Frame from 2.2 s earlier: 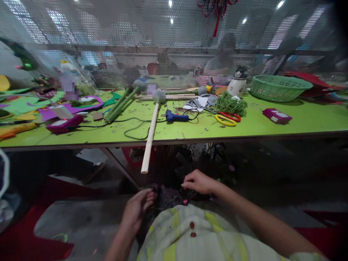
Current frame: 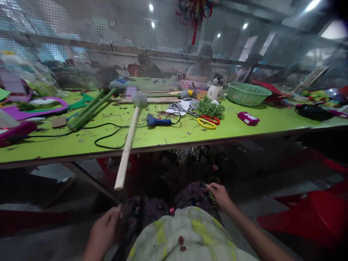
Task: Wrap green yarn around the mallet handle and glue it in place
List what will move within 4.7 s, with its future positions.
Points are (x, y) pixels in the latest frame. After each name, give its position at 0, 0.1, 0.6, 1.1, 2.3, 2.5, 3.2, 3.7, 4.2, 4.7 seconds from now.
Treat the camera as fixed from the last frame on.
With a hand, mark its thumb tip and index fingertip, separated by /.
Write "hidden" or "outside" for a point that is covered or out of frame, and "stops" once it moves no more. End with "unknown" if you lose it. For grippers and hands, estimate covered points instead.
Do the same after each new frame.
length of green yarn: (212, 196) (216, 189) (234, 41) hidden (186, 194) (178, 191) (166, 187) (174, 178) (198, 176) (177, 160)
left hand: (123, 208)/(121, 218) (142, 206)/(140, 214) (162, 199)/(161, 210) (147, 202)/(150, 201) (132, 195)/(130, 192) (160, 195)/(162, 193) (160, 188)/(166, 188) (152, 177)/(158, 181) (168, 187)/(172, 182) (175, 170)/(178, 177)
right hand: (205, 180)/(207, 187) (208, 173)/(211, 182) (230, 24)/(229, 33) (179, 186)/(179, 188) (191, 195)/(188, 188) (193, 184)/(189, 183) (173, 189)/(168, 187) (206, 170)/(208, 177) (210, 161)/(210, 168) (188, 149)/(188, 156)

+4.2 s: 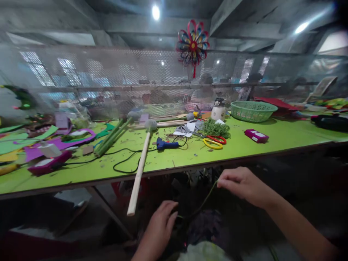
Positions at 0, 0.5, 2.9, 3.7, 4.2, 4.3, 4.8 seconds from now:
wooden mallet with gray cloth head: (143, 159) (143, 159) (135, 164) (144, 203) (140, 204) stops
length of green yarn: (207, 199) (185, 182) (195, 191) (168, 194) (157, 190) (154, 191) (147, 186)
left hand: (178, 212)/(182, 206) (183, 193)/(187, 201) (140, 142)/(144, 147) (142, 190)/(149, 192) (137, 190)/(143, 192) stops
right hand: (217, 183)/(218, 191) (194, 171)/(195, 178) (201, 195)/(201, 204) (173, 194)/(172, 202) (162, 190)/(163, 199) (160, 191)/(161, 199) (151, 187)/(148, 194)

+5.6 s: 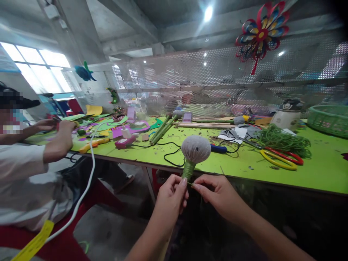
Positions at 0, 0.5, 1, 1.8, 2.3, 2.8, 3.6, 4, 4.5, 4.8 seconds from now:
wooden mallet with gray cloth head: (182, 193) (175, 190) (174, 186) (180, 186) (181, 187) (181, 187) (188, 185) (189, 187) stops
length of green yarn: (191, 184) (184, 198) (187, 197) (192, 199) (193, 200) (193, 201) (199, 198) (199, 200) stops
blue hot glue gun: (216, 149) (216, 149) (208, 141) (226, 182) (227, 185) (224, 183) (228, 181) (236, 186) (240, 185) (244, 189)
left hand: (188, 178)/(186, 189) (183, 174)/(181, 183) (181, 171)/(179, 179) (187, 173)/(185, 179) (187, 175)/(186, 181) (187, 176)/(186, 181) (193, 174)/(191, 182) (194, 176)/(192, 185) (195, 174)/(193, 182) (196, 177)/(194, 186)
right hand: (195, 185)/(192, 192) (212, 146)/(211, 145) (210, 146)/(209, 143) (225, 197)/(219, 181) (224, 200)/(218, 182) (223, 197)/(217, 184) (227, 196)/(222, 184) (231, 198)/(224, 190) (234, 200)/(228, 189) (235, 201)/(229, 189)

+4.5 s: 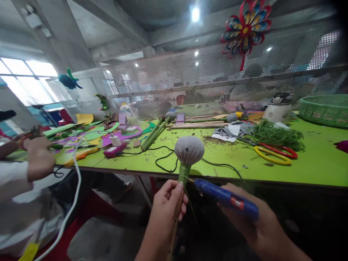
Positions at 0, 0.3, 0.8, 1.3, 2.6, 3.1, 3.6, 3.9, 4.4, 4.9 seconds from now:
blue hot glue gun: (225, 198) (225, 200) (223, 200) (231, 206) (226, 207) (228, 212) (223, 207) (220, 208) (223, 210) (225, 207)
left hand: (185, 182)/(184, 191) (185, 186)/(184, 195) (183, 185)/(183, 195) (190, 187)/(188, 197) (188, 187)/(187, 197) (185, 187)/(184, 196) (184, 187)/(184, 196) (185, 188)/(185, 196) stops
right hand: (226, 209)/(219, 197) (226, 212)/(219, 198) (224, 211)/(218, 199) (231, 217)/(223, 206) (228, 220)/(223, 204) (227, 223)/(220, 207) (225, 219)/(218, 206) (222, 221)/(216, 206) (225, 224)/(218, 209) (226, 221)/(222, 204)

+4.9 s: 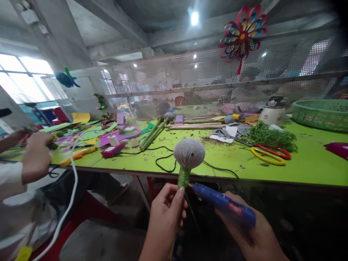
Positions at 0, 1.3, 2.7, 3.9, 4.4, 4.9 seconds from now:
blue hot glue gun: (223, 204) (229, 206) (227, 206) (232, 207) (228, 204) (235, 201)
left hand: (186, 188)/(185, 197) (185, 190)/(186, 199) (186, 191)/(187, 202) stops
right hand: (225, 218)/(220, 201) (228, 220)/(224, 201) (226, 218)/(222, 203) (230, 221)/(227, 202) (226, 215)/(222, 209) (235, 210)/(229, 216)

